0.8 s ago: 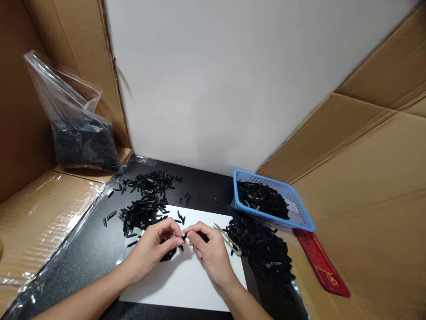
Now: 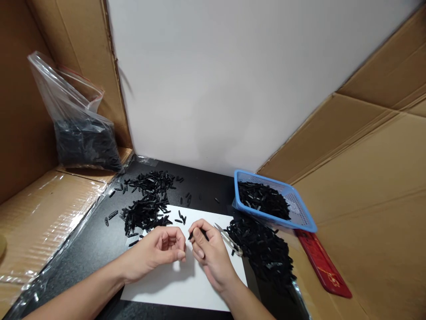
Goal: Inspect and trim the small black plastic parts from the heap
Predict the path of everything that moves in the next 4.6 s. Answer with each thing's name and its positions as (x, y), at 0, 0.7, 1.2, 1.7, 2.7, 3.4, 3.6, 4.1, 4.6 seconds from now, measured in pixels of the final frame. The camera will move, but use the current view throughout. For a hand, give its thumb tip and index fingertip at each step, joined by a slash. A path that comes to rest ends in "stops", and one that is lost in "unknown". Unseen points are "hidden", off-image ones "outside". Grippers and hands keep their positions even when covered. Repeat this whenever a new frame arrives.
handful of black plastic parts: (203, 234) (190, 245) (204, 232) (206, 233) hidden (205, 247) (206, 249) (204, 241) (199, 236)
handful of black plastic parts: hidden hidden (172, 235) (165, 242) (168, 242) (172, 235) (170, 248) (171, 242) (170, 240)
left hand: (189, 251)/(180, 253) (171, 239)/(177, 244) (170, 237)/(171, 240) (178, 224)/(171, 241) (190, 236)/(183, 250) (186, 235)/(193, 229) (185, 231)/(193, 226) (184, 231)/(188, 223) (185, 230)/(184, 221)
right hand: (193, 226)/(192, 235) (185, 246)/(180, 250) (189, 227)/(192, 228) (192, 228)/(192, 234) (195, 222)/(190, 234) (196, 225)/(191, 229) (196, 226)/(192, 229) (197, 220)/(199, 237) (184, 229)/(180, 234)

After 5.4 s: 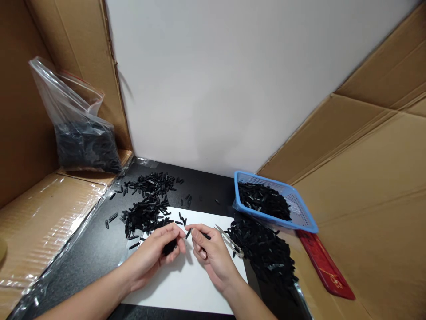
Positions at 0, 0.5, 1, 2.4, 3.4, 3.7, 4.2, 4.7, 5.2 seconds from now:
handful of black plastic parts: (206, 236) (209, 237) (208, 243) (207, 237) (206, 235) (205, 244) (204, 237) (205, 235) (201, 249)
handful of black plastic parts: (170, 246) (167, 238) (166, 239) (165, 237) (171, 238) (166, 237) (165, 234) (166, 236) (164, 238)
left hand: (184, 226)/(184, 238) (189, 236)/(181, 246) (183, 238)/(179, 246) (186, 234)/(179, 245) (187, 238)/(188, 232) (186, 234)/(181, 236) (183, 226)/(184, 229) (186, 233)/(185, 230) (188, 232)/(182, 244)
right hand: (190, 229)/(185, 230) (190, 231)/(185, 233) (191, 237)/(186, 238) (190, 228)/(187, 238) (192, 227)/(188, 232) (198, 220)/(200, 240) (188, 229)/(193, 239) (190, 229)/(187, 231) (190, 226)/(195, 239)

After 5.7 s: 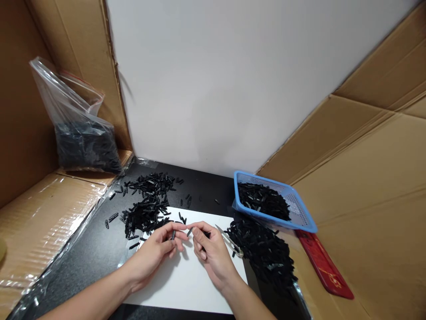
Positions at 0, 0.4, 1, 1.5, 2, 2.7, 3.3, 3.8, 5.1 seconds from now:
handful of black plastic parts: (206, 235) (205, 246) (199, 239) (204, 237) (198, 245) hidden hidden hidden hidden
handful of black plastic parts: (172, 236) (169, 247) (171, 257) (167, 242) (166, 243) (167, 245) (168, 248) (171, 251) hidden
small black plastic part: hidden hidden (182, 237) (185, 235) (182, 235) (182, 236) (184, 240) (186, 242) (190, 244)
left hand: (183, 242)/(188, 230) (183, 230)/(188, 225) (187, 235)/(187, 221) (192, 236)/(187, 247) (187, 237)/(184, 247) (187, 238)/(178, 245) (187, 243)/(182, 250) (188, 245)/(184, 257) (181, 247)/(182, 257)
right hand: (192, 227)/(187, 229) (193, 227)/(189, 230) (184, 231)/(182, 238) (188, 230)/(187, 235) (188, 236)/(179, 237) (249, 181)/(248, 187) (192, 243)/(180, 244) (194, 242)/(184, 250) (200, 241)/(193, 251)

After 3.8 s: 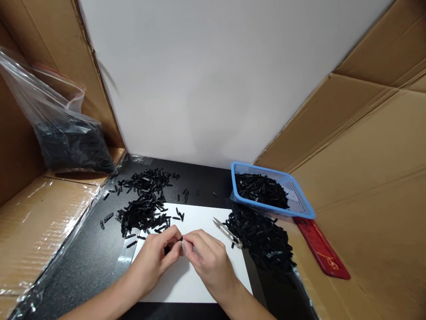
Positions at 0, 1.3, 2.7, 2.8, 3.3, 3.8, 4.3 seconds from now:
handful of black plastic parts: (167, 250) hidden (166, 243) (164, 237) (170, 238) (161, 236) (162, 235)
small black plastic part: (182, 239) (186, 241) (186, 236) (189, 234) hidden hidden hidden
left hand: (185, 243)/(180, 254) (178, 244)/(179, 254) (180, 240)/(181, 241) (175, 238)/(182, 234) (178, 239)/(175, 204) (182, 233)/(183, 226) (181, 232)/(183, 226)
right hand: (190, 239)/(180, 247) (196, 237)/(189, 248) (188, 231)/(183, 233) (191, 228)/(186, 230) (190, 226)/(184, 236) (182, 227)/(188, 237) (188, 225)/(186, 235)

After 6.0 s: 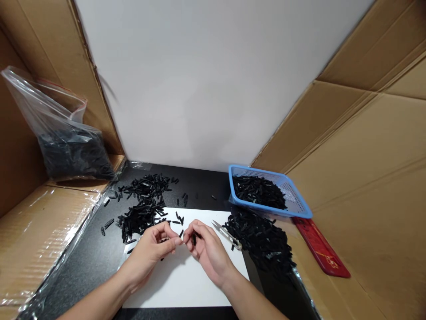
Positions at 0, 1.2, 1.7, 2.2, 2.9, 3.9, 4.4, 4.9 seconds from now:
handful of black plastic parts: (164, 239) (171, 242) (172, 236) (174, 231) hidden hidden hidden hidden
small black plastic part: hidden hidden (185, 235) (198, 228) (222, 219) stops
left hand: (185, 236)/(175, 243) (183, 239)/(173, 205) (180, 231)/(178, 213) (179, 231)/(179, 219) (186, 239)/(184, 226) (185, 242)/(187, 232) (165, 225)/(171, 208) (171, 232)/(179, 229)
right hand: (191, 221)/(189, 235) (175, 237)/(177, 243) (189, 228)/(184, 232) (198, 224)/(198, 227) (180, 230)/(185, 239) (186, 226)/(186, 240) (196, 217)/(194, 223) (185, 232)/(181, 236)

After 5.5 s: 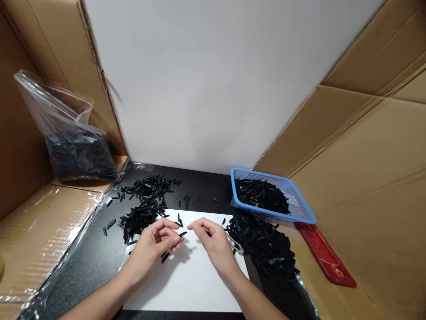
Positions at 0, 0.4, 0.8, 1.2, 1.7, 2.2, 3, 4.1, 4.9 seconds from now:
left hand: (183, 235)/(179, 231) (172, 252)/(172, 243) (162, 252)/(172, 251) (184, 238)/(180, 245) (176, 227)/(171, 245) (171, 225)/(177, 227) (181, 237)/(181, 246) (169, 240)/(174, 246) (181, 230)/(178, 233)
right hand: (191, 223)/(187, 231) (190, 226)/(187, 228) (190, 229)/(187, 230) (182, 239)/(179, 240) (187, 232)/(185, 236) (193, 227)/(192, 227) (192, 226)/(192, 228) (189, 223)/(188, 234) (183, 231)/(182, 240)

